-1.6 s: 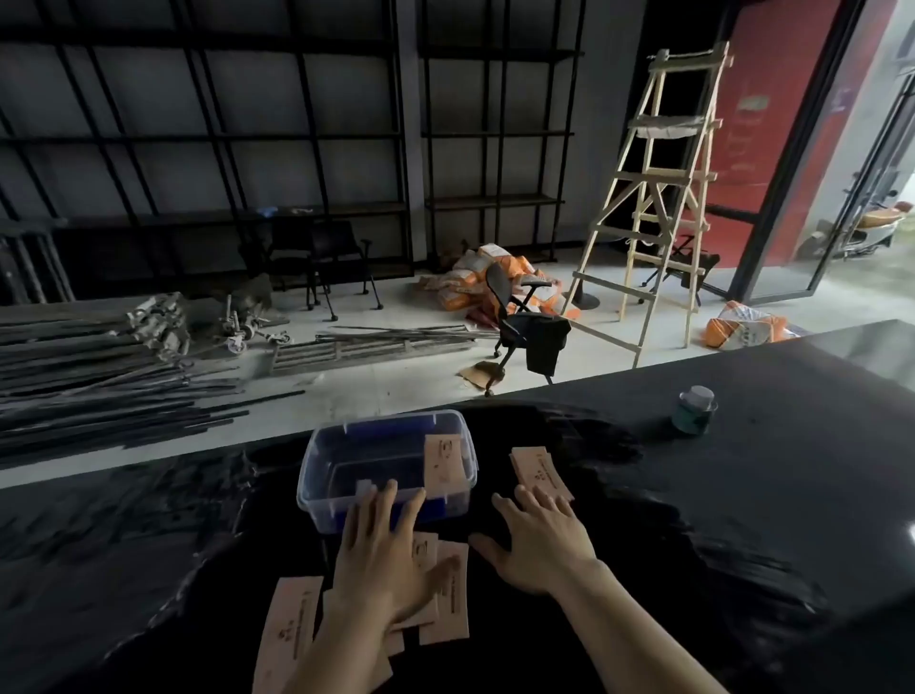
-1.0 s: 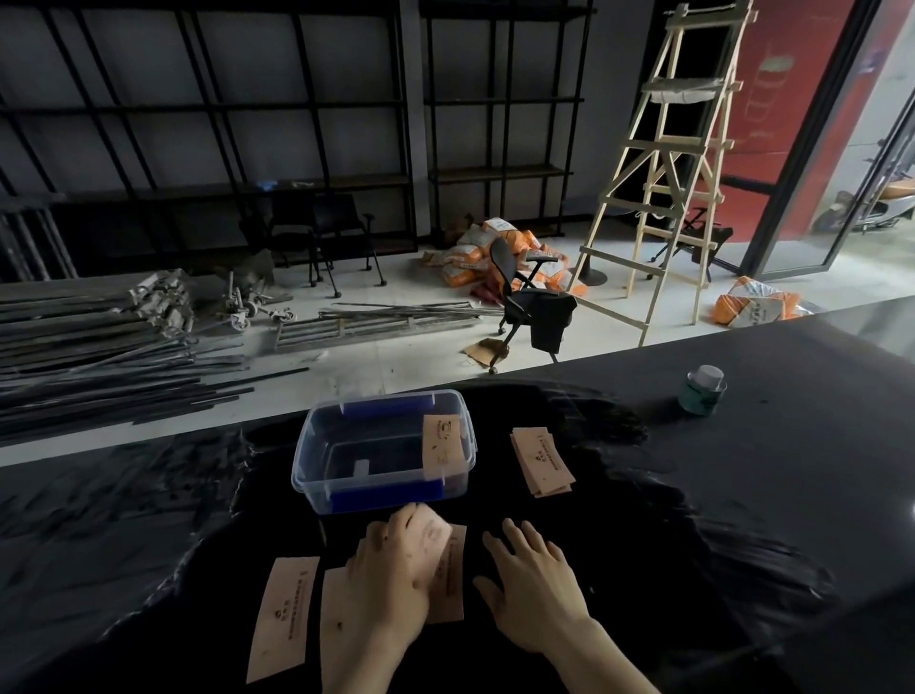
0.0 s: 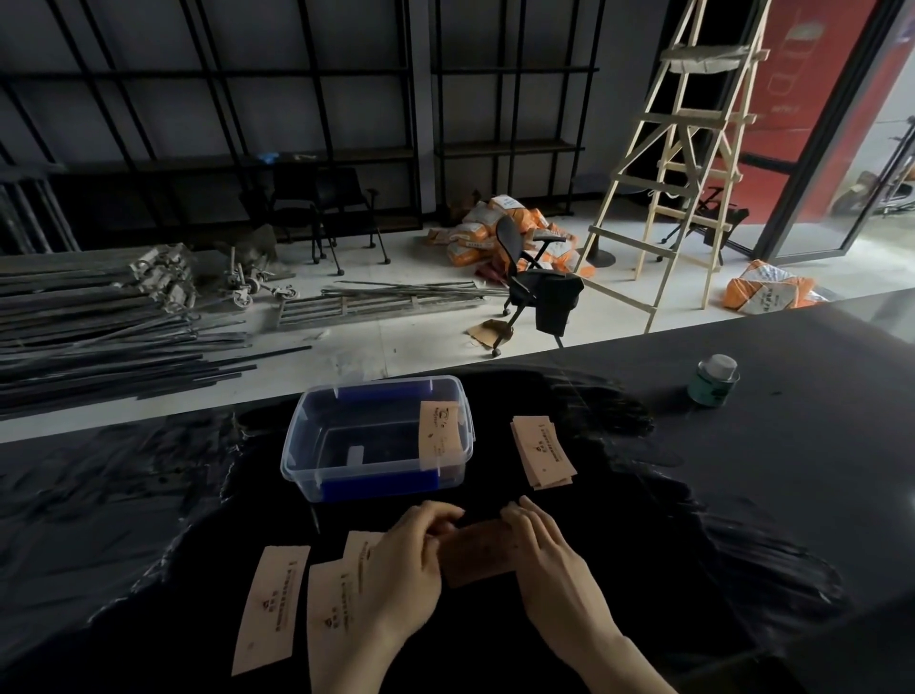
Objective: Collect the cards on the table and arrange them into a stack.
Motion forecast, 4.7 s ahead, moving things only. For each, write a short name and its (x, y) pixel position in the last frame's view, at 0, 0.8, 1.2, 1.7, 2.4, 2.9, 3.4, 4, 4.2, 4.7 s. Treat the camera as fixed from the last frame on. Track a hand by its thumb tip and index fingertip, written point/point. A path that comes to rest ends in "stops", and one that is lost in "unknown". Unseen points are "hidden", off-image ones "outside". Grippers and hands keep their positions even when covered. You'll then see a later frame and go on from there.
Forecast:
brown card stack: (479, 552) (407, 557) (423, 555) (415, 549) (408, 552) (379, 554) (383, 541) (442, 504) (503, 480) (541, 438)
brown printed card: (270, 607) (270, 607) (270, 607) (270, 607) (270, 607) (281, 572) hidden hidden hidden hidden
brown printed card: (330, 615) (342, 636) (403, 521) hidden hidden hidden hidden hidden hidden hidden
brown printed card: (360, 558) (360, 558) (360, 558) (360, 558) (337, 513) hidden hidden hidden hidden hidden
left hand: (436, 543)/(459, 509) (362, 589)/(328, 557) (408, 511)/(397, 485) (403, 560)/(415, 529) (356, 536)/(370, 497) (309, 576)/(274, 546) (375, 526)/(382, 500) (432, 527)/(433, 500) (492, 493)/(484, 481) (532, 435)/(507, 434)
right hand: (516, 556)/(501, 500) (433, 565)/(425, 521) (435, 552)/(432, 499) (432, 567)/(426, 515) (426, 548)/(422, 506) (401, 555)/(395, 515) (386, 567)/(381, 490) (448, 525)/(487, 469) (504, 502)/(523, 481) (552, 431)/(546, 431)

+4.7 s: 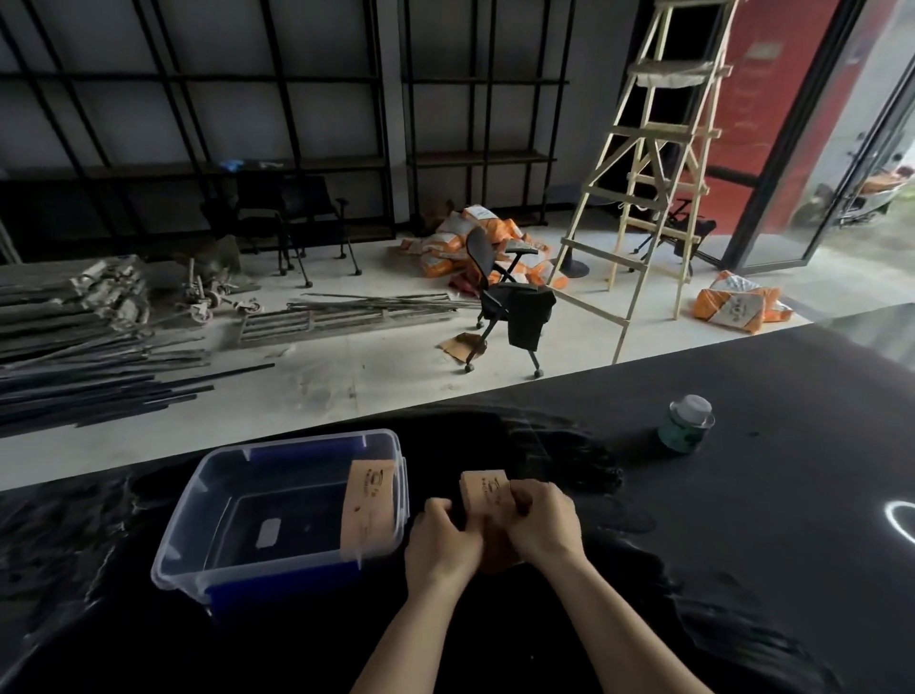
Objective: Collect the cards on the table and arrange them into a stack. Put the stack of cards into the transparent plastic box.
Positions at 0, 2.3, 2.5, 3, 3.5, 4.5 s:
brown card stack: (489, 511) (303, 678) outside (288, 693) (274, 692) (274, 674)
left hand: (479, 505)/(453, 500) outside/(288, 674) outside/(266, 665) (226, 653)/(247, 631) (196, 644)/(220, 612) (216, 620)/(240, 603)
right hand: (504, 498)/(497, 496) (381, 613)/(318, 650) (374, 576)/(336, 586) (346, 612)/(328, 638) (348, 589)/(303, 636) (360, 561)/(308, 618)

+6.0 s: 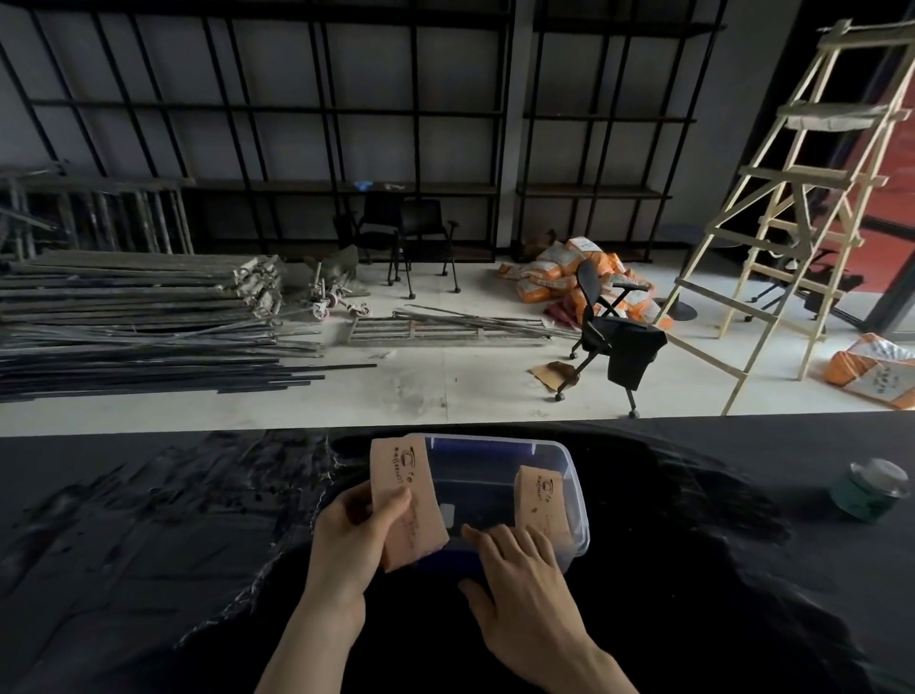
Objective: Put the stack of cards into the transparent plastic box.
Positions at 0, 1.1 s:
clear plastic box with blue latches: (483, 504) (472, 550)
brown card stack: (407, 499) (496, 549)
left hand: (409, 492)/(402, 486) (503, 532)/(451, 517)
right hand: (458, 576)/(460, 517) (601, 568)/(620, 520)

